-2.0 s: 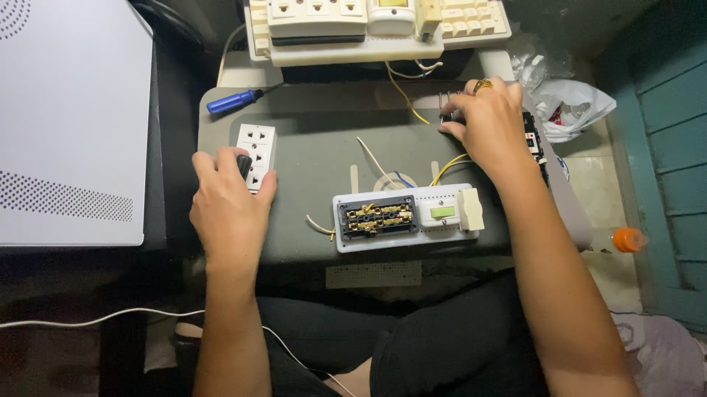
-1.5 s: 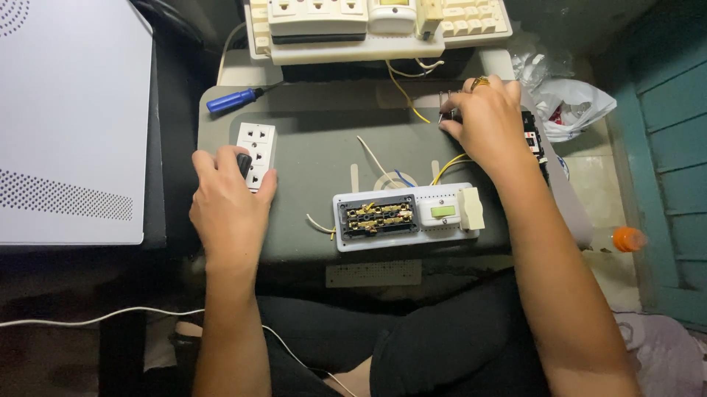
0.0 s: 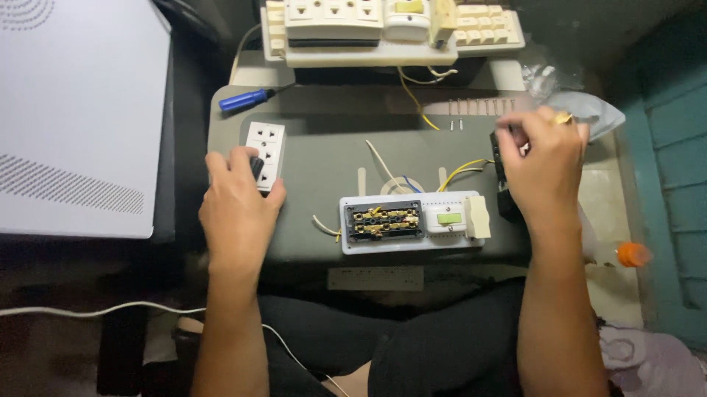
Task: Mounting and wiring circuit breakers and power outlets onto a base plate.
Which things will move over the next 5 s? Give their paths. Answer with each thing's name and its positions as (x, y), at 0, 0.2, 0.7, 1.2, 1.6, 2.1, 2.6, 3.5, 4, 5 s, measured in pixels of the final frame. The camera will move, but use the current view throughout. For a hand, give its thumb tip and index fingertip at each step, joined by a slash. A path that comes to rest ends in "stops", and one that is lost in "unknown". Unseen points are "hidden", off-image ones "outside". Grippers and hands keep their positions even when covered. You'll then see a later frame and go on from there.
black screwdriver: (256, 168) (253, 167) (246, 170) (320, 218) (332, 226) hidden hidden hidden hidden hidden
left hand: (275, 186)/(250, 156) (272, 183)/(244, 158) (267, 179)/(232, 154) (353, 223)/(330, 192) (370, 224)/(350, 198) (363, 241)/(342, 224) (365, 236)/(354, 212) (363, 247)/(358, 230) (366, 242)/(358, 218) (366, 235)/(347, 215)
right hand: (502, 133)/(500, 128) (478, 156)/(475, 146) (411, 244)/(408, 185) (399, 244)/(394, 198) stops

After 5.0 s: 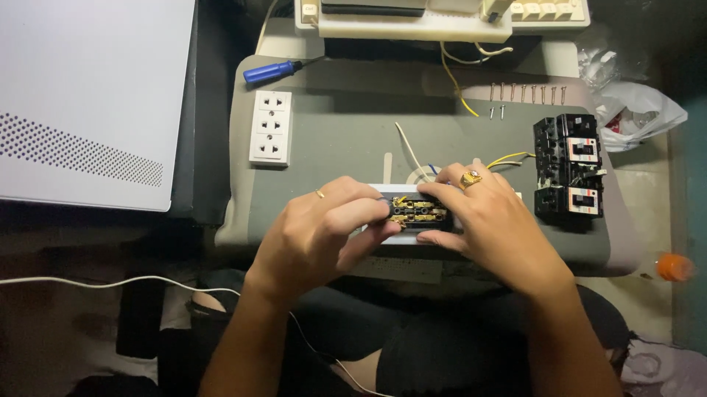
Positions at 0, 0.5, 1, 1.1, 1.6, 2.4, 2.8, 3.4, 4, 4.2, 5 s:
black screwdriver: hidden (345, 195) (308, 139) (309, 141) (311, 146) (334, 210) (346, 206) (355, 198) (357, 213) (366, 205) (269, 200)
white perforated base plate with switch: (434, 215) (445, 220) (427, 208) (430, 199) (432, 205) (427, 234) (429, 235) (430, 235) (430, 236) (430, 237) (431, 209)
black outlet base with brass contacts: (410, 213) (411, 218) hidden hidden hidden (383, 222) (385, 223) (385, 222) (386, 223) (385, 224) hidden
left hand: (394, 226)/(379, 204) (359, 195)/(332, 175) (329, 168)/(344, 156) (330, 168)/(341, 156) (333, 164)/(346, 154) (359, 215)/(337, 186) (371, 204)/(351, 178) (380, 207)/(354, 177) (381, 218)/(354, 196) (378, 218)/(361, 191) (267, 191)/(206, 184)
right hand: (424, 235)/(422, 188) (402, 254)/(374, 203) (387, 164)/(371, 174) (390, 143)/(377, 159) (397, 148)/(377, 163) (368, 239)/(365, 193) (367, 238)/(369, 194) (364, 243)/(379, 198) (365, 244)/(373, 194) (365, 243)/(374, 195) (386, 152)/(386, 174)

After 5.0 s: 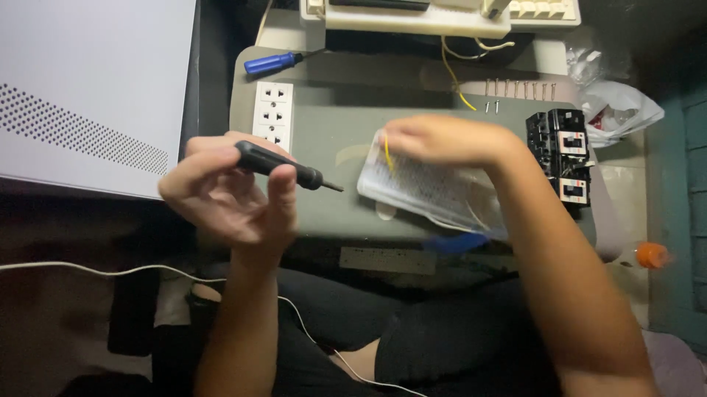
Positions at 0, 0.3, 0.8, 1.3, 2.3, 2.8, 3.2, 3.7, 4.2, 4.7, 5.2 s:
black screwdriver: (285, 168) (298, 161) (313, 162) (289, 156) (357, 173) (359, 170) (367, 162) (430, 160) (449, 162) (447, 168) (453, 159)
white perforated base plate with switch: (431, 190) (434, 182) (434, 189) (444, 188) (433, 230) (432, 222) (424, 210) stops
black outlet base with brass contacts: hidden hidden hidden hidden (392, 216) (401, 213) (395, 197) stops
left hand: (283, 159)/(224, 151) (305, 159)/(254, 142) (328, 159)/(286, 137) (291, 153)/(243, 133) (372, 185)/(351, 155) (370, 181)/(336, 152) (370, 173)/(338, 151) (437, 177)/(424, 150) (443, 183)/(456, 152) (449, 181)/(455, 154) (446, 174)/(457, 143)
right hand: (388, 134)/(386, 157) (395, 143)/(381, 141) (394, 161)/(393, 144) (385, 178)/(401, 152) (386, 249)/(384, 183) (401, 254)/(413, 195) (410, 254)/(429, 167) (423, 247)/(432, 181) (429, 249)/(432, 185) (422, 247)/(433, 185) (423, 228)/(435, 184)

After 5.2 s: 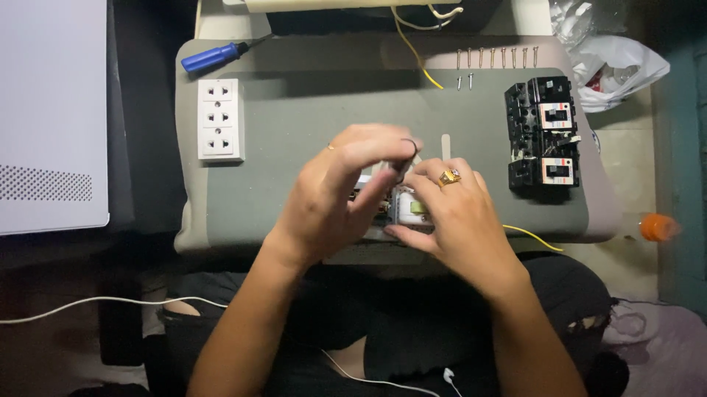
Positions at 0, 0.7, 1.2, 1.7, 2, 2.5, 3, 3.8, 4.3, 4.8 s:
black screwdriver: (404, 161) (392, 159) (387, 163) (390, 164) (392, 155) (358, 156) (269, 161) (264, 151) (270, 153) (273, 155)
left hand: (401, 177)/(403, 144) (403, 180)/(394, 138) (404, 179)/(387, 142) (404, 177)/(389, 147) (401, 175)/(389, 143) (380, 173)/(336, 147) (288, 168)/(211, 143) (285, 156)/(213, 130) (290, 159)/(222, 133) (295, 161)/(228, 134)
right hand: (394, 229)/(402, 181) (391, 228)/(395, 181) (391, 227)/(394, 180) (391, 228)/(396, 181) (392, 228)/(398, 179) (402, 190)/(402, 176) (403, 179)/(403, 177) (493, 107)/(497, 86) (509, 88)/(515, 82) (503, 87)/(506, 78)

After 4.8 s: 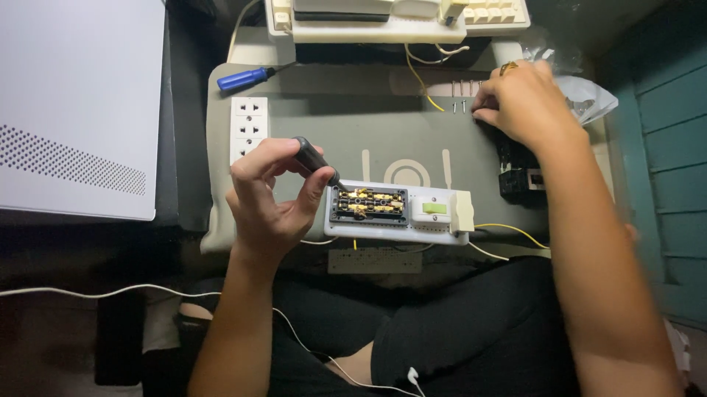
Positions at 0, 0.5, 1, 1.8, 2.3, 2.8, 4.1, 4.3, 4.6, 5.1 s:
black screwdriver: (316, 162) (318, 164) (300, 147) (311, 161) (319, 147) (337, 161) hidden hidden hidden hidden
black outlet base with brass contacts: (369, 205) (369, 205) (369, 205) (371, 186) (429, 161) (384, 191) (307, 144) (308, 144) (309, 140) (318, 144)
left hand: (330, 169)/(285, 144) (329, 170)/(286, 144) (309, 166)/(302, 121) (316, 180)/(335, 158) (335, 179)/(343, 153) (368, 180)/(372, 148) (257, 126)/(266, 110) (257, 126)/(266, 112) (263, 128)/(270, 112) (277, 129)/(281, 114)
right hand: (483, 116)/(485, 109) (481, 103)/(485, 97) (400, 194)/(404, 164) (369, 207)/(374, 162) (455, 164)/(416, 167) (402, 169)/(394, 221) (376, 159)/(377, 155) (379, 158)/(376, 155) (458, 112)/(460, 110) (493, 105)/(491, 96)

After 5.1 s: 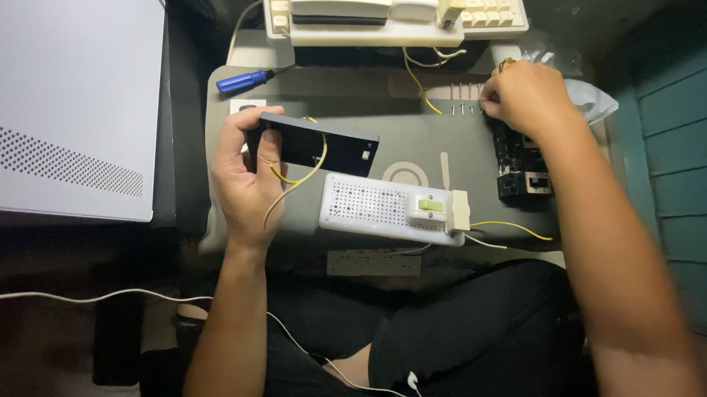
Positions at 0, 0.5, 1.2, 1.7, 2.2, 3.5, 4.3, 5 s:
black screwdriver: hidden hidden (277, 144) (263, 144) (249, 136) (362, 181) (371, 173) (377, 175)
white perforated base plate with switch: (392, 210) (392, 210) (378, 209) (380, 210) (347, 218) (344, 225) stops
black outlet base with brass contacts: (317, 144) (310, 142) (289, 142) (287, 136) (283, 128) (291, 123) stops
left hand: (276, 129)/(280, 115) (268, 129)/(271, 111) (285, 176)/(292, 153) (280, 174)/(279, 163) (275, 164)/(269, 159) (381, 184)/(351, 150) (392, 189)/(369, 158) (374, 190)/(375, 144)
right hand: (495, 106)/(493, 97) (498, 99)/(498, 89) (395, 240)/(400, 182) (419, 251)/(405, 181) (389, 249)/(380, 186) (371, 244)/(368, 215) (374, 241)/(369, 199) (373, 240)/(373, 209)

